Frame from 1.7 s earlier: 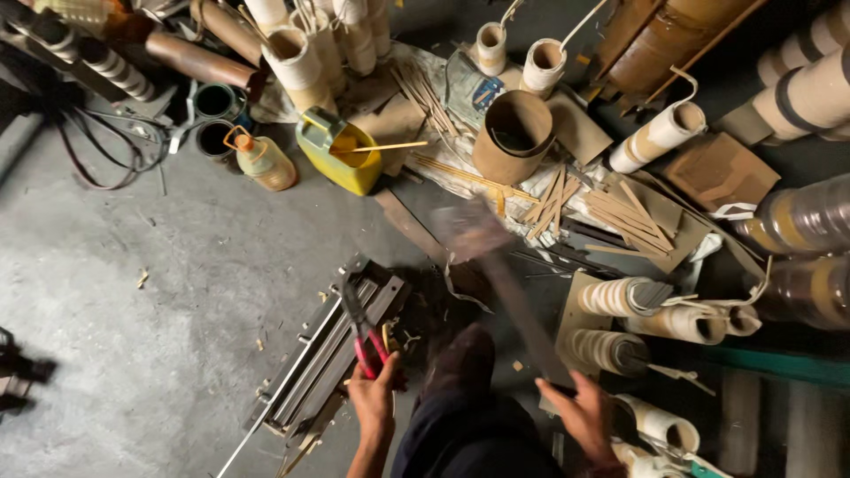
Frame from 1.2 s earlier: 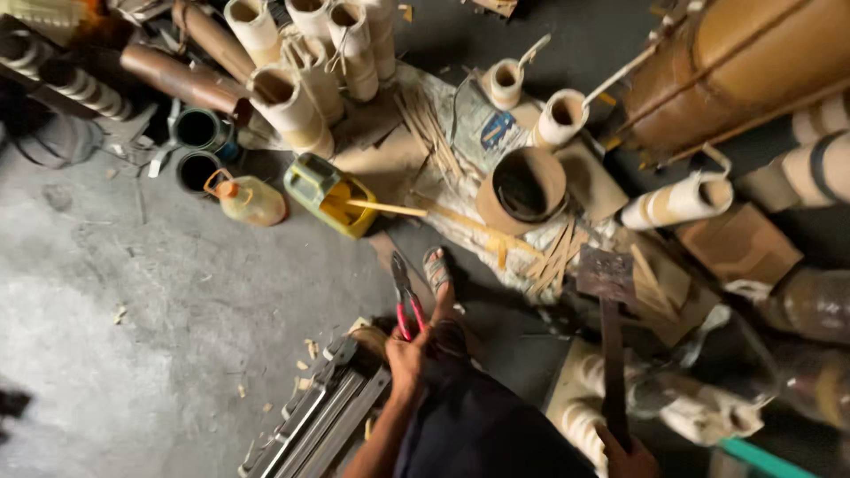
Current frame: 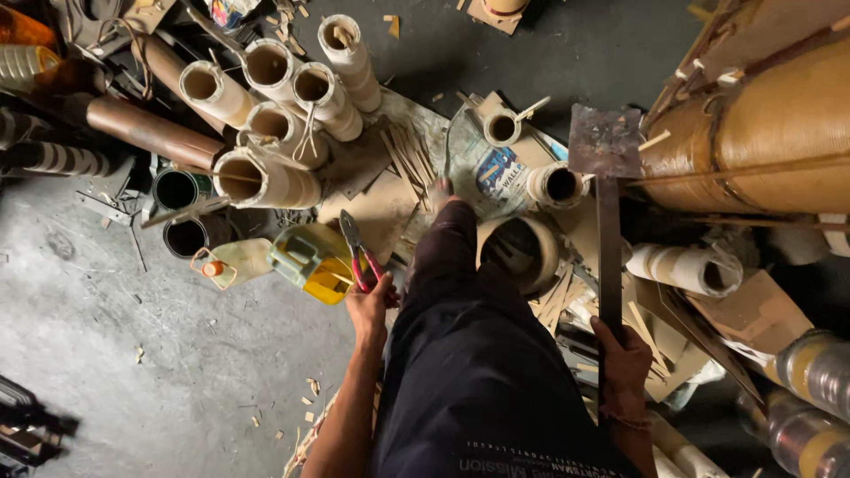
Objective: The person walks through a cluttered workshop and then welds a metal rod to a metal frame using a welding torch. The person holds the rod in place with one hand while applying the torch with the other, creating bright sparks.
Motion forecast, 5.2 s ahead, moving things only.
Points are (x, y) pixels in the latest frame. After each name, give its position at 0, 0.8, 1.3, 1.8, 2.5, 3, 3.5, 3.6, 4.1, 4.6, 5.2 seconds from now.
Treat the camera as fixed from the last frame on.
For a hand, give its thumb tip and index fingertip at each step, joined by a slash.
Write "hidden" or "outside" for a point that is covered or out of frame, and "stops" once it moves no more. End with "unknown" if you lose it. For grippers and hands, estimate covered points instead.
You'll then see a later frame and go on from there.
red-handled pliers: (359, 252) (350, 73) (352, 57) (365, 32) outside outside outside outside outside outside outside
long flat metal bar with square plate: (610, 259) (660, 102) (651, 60) (644, 69) outside outside outside outside outside outside outside
left hand: (388, 275)/(385, 280) (372, 101)/(366, 109) (372, 85)/(366, 94) (382, 58)/(376, 67) outside/(409, 3) outside outside outside outside outside outside
right hand: (595, 322)/(598, 330) (626, 150)/(624, 165) (617, 113)/(615, 130) (609, 117)/(610, 130) outside/(650, 7) outside outside outside outside outside outside

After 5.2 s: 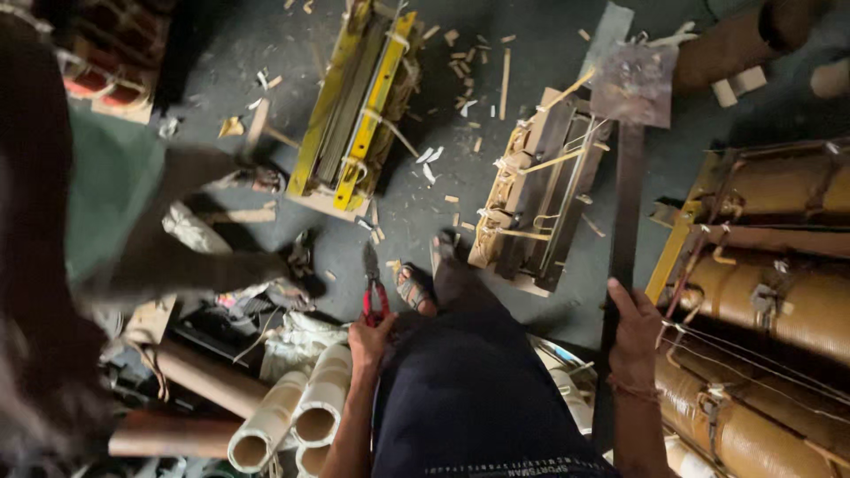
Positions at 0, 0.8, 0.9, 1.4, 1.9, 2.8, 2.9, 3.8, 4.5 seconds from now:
red-handled pliers: (373, 283) (423, 85) (456, 47) outside outside (640, 17) (639, 12) (633, 20) outside
long flat metal bar with square plate: (626, 226) (639, 137) (655, 136) (642, 128) (563, 161) (493, 110) (487, 90) (466, 100) (489, 75)
left hand: (396, 311)/(388, 314) (431, 117)/(416, 119) (457, 75)/(448, 75) outside outside outside outside outside/(612, 1) outside
right hand: (616, 286)/(612, 287) (619, 187)/(613, 203) (629, 185)/(615, 203) (580, 89)/(572, 118) (516, 102)/(498, 118) (476, 25)/(457, 31) (477, 12)/(456, 19) (456, 57)/(452, 76) (477, 2)/(455, 17)

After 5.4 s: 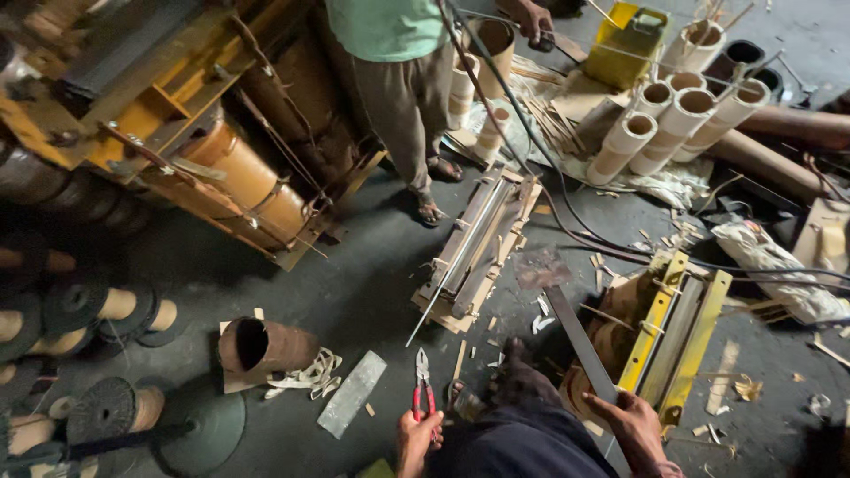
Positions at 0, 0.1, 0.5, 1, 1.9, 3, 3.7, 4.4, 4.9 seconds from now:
red-handled pliers: (422, 382) (423, 387) (428, 406) (453, 442) (476, 413) (516, 437) (520, 434) (518, 434) (515, 398)
long flat metal bar with square plate: (579, 341) (579, 344) (584, 368) (607, 413) (548, 309) (518, 276) stops
left hand: (444, 405)/(436, 409) (444, 411)/(434, 414) (451, 429)/(437, 434) (476, 473)/(460, 474) (483, 454)/(470, 452) (530, 464)/(519, 452) (538, 466)/(522, 452) (538, 455)/(522, 439) (531, 420)/(507, 396)
right hand: (590, 397)/(599, 396) (589, 400)/(598, 399) (595, 425)/(609, 438) outside (548, 340)/(554, 350) (515, 303)/(523, 305) (518, 296)/(521, 301) (513, 298)/(515, 302) (524, 292)/(515, 303)

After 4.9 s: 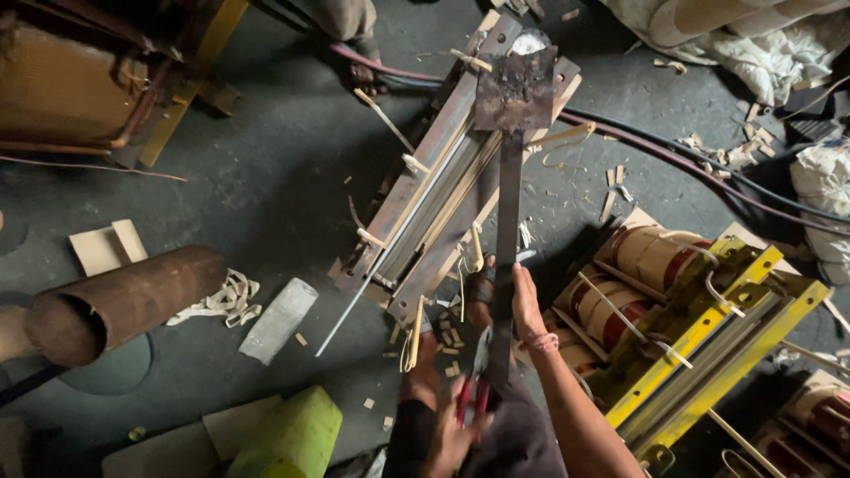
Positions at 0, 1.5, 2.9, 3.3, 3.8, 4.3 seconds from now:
red-handled pliers: (475, 380) (548, 368) (568, 369) (541, 374) (543, 375) (562, 349)
left hand: (492, 417)/(466, 373) (515, 361)/(509, 361) (492, 334)/(500, 354) (490, 339)/(493, 356) (484, 332)/(483, 356) (482, 329)/(484, 353)
right hand: (515, 255)/(498, 265) (541, 357)/(551, 339) (561, 375)/(562, 348) (529, 377)/(528, 357) (531, 378)/(532, 355) (550, 345)/(541, 333)

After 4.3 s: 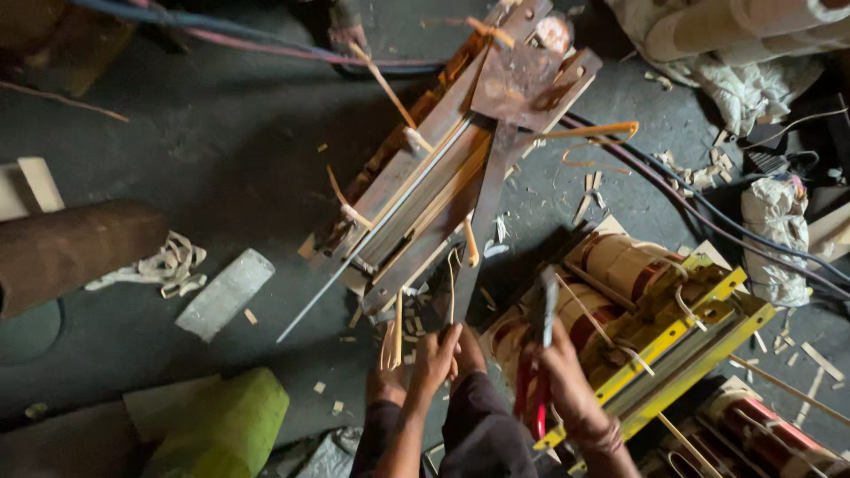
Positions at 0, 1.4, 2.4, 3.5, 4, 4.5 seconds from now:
red-handled pliers: (539, 353) (496, 108) (543, 398) (641, 403) stops
long flat metal bar with square plate: (486, 199) (479, 200) (463, 188) (459, 226) (475, 230) (481, 206)
thin silver metal rod: (372, 231) (372, 231) (372, 231) (372, 231) (372, 231) (391, 212)
left hand: (458, 325)/(456, 349) (465, 322)/(460, 349) (427, 317)/(429, 319) (431, 318)/(432, 339) (349, 353)/(347, 347) (334, 282)/(327, 272)
right hand: (530, 349)/(520, 335) (502, 108)/(485, 133) (489, 419)/(504, 416) (455, 345)/(456, 336) (456, 329)/(453, 330) (428, 330)/(450, 326)

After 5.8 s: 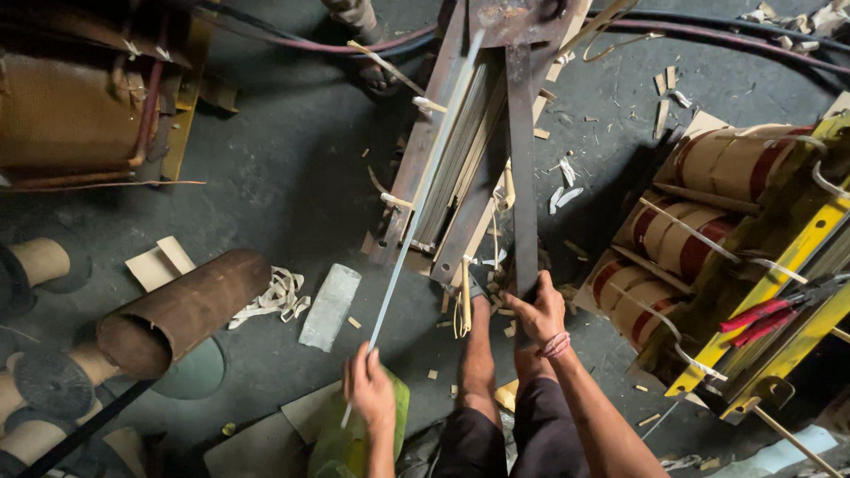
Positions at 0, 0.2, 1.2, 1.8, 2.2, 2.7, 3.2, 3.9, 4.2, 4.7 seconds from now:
thin silver metal rod: (413, 226) (424, 185) (424, 180) (424, 181) (424, 183) stops
left hand: (372, 350)/(366, 343) (386, 313)/(380, 305) (387, 296)/(382, 277) (387, 298)/(383, 277) (390, 299)/(384, 279) stops

